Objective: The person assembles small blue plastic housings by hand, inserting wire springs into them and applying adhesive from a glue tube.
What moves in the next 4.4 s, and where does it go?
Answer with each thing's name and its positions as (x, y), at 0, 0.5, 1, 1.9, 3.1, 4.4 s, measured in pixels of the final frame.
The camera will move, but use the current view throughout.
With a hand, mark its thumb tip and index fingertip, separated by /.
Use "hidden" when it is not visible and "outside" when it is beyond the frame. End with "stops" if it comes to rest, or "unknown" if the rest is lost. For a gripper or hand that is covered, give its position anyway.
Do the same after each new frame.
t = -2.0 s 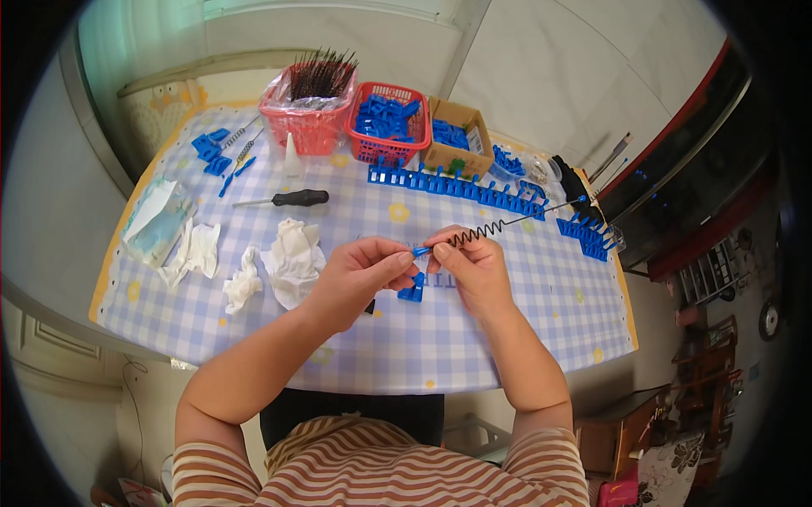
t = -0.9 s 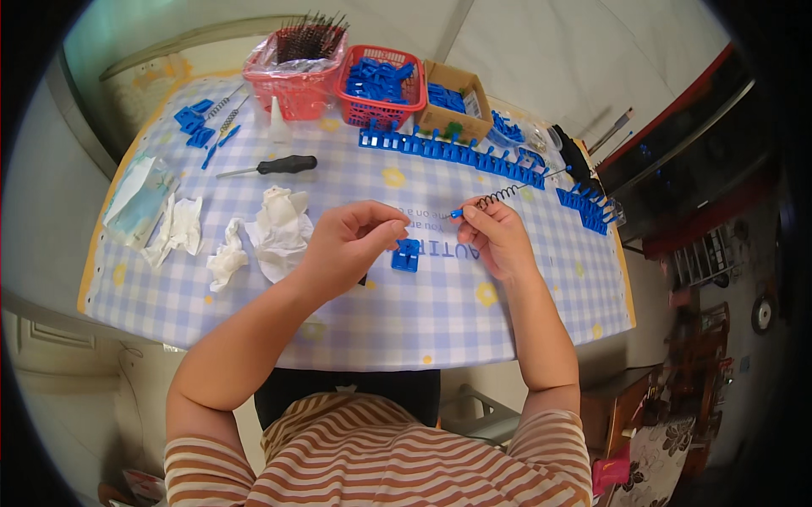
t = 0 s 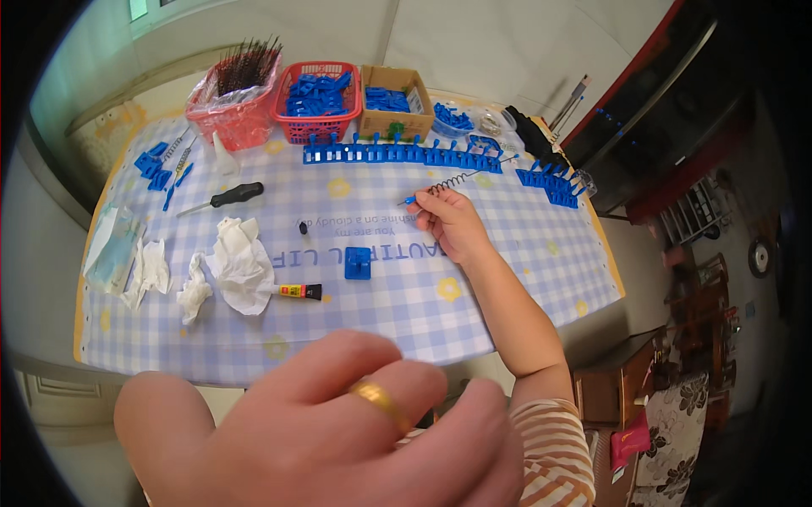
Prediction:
coiled wire spring with blue tips: (454, 181) (456, 180) (462, 181) (465, 181) (444, 207) (490, 223)
left hand: outside/(504, 441) (608, 454)/(670, 401) (491, 464)/(569, 429) (279, 205)/(282, 185) (357, 257)/(360, 239) (363, 236)/(365, 228)
right hand: (418, 194)/(413, 198) (422, 191)/(416, 194) (425, 193)/(419, 197) (434, 192)/(425, 196) (402, 230)/(390, 227) (408, 235)/(404, 222)

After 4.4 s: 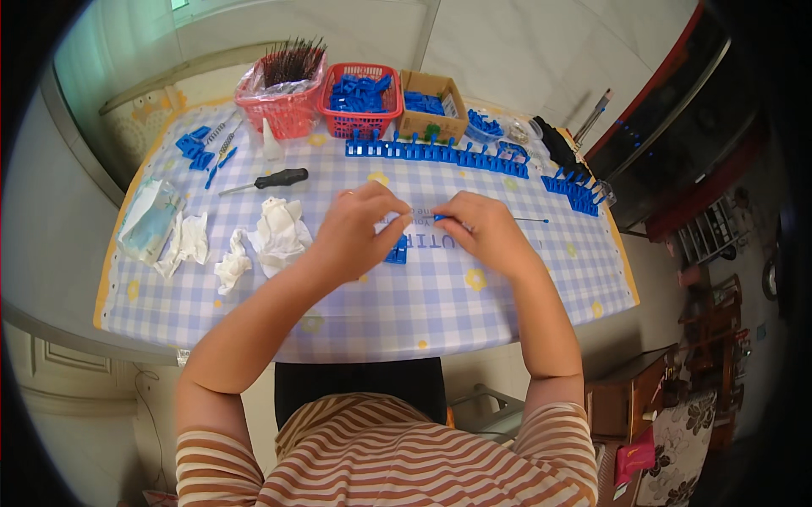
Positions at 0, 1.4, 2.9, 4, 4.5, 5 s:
coiled wire spring with blue tips: (516, 219) (474, 235) (361, 231) stops
blue plastic housing: (398, 251) (398, 251) (323, 197) (320, 200) (334, 214) (341, 222)
yellow and black glue tube: (337, 268) (337, 268) (335, 268) (349, 253) (375, 196) (366, 194)
left hand: (401, 223)/(403, 216) (378, 215)/(382, 202) (313, 191)/(319, 183) (314, 196)/(317, 186) (326, 207)/(331, 196) (334, 212)/(336, 207)
right hand: (442, 226)/(438, 214) (408, 245)/(403, 232) (352, 274)/(351, 256) (366, 263)/(356, 249) (396, 207)/(390, 194) (394, 199)/(387, 184)

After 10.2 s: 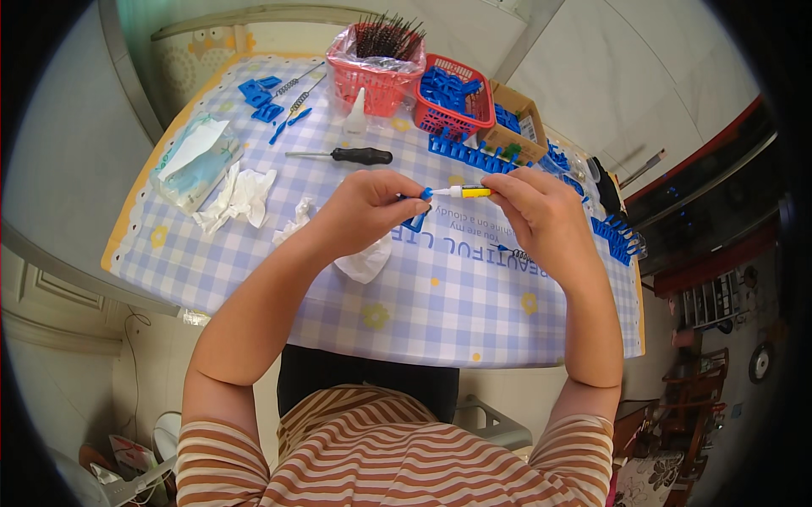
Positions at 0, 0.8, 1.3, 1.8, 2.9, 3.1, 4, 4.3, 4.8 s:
blue plastic housing: (415, 221) (415, 220) (415, 218) hidden (404, 195) (403, 198) (408, 203) (410, 208) (413, 215)
yellow and black glue tube: (473, 191) (473, 192) (476, 189) hidden (408, 263) (407, 261) (413, 263) (473, 217) (472, 195)

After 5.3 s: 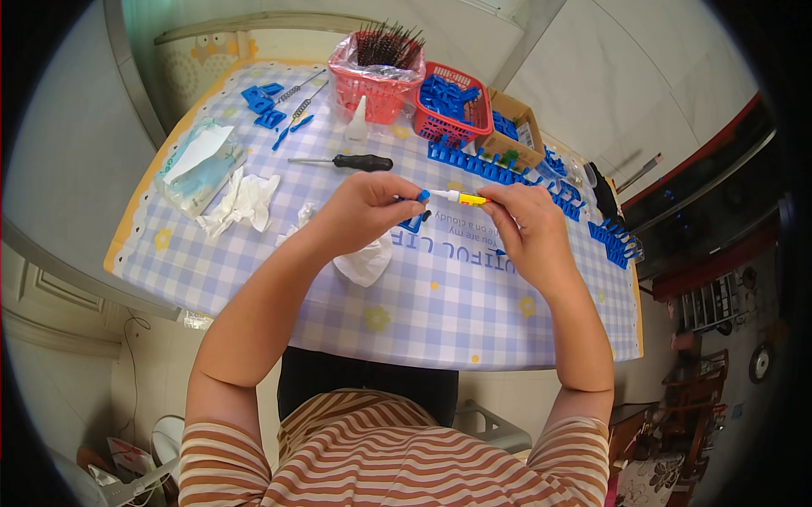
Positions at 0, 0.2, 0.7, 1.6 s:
blue plastic housing: (414, 221) (414, 221) (414, 221) (403, 207)
yellow and black glue tube: (471, 199) (471, 201) (469, 202) (407, 273)
right hand: (491, 206)/(487, 195) (491, 207)/(487, 197) (489, 207)/(485, 197) (435, 279)/(433, 267)

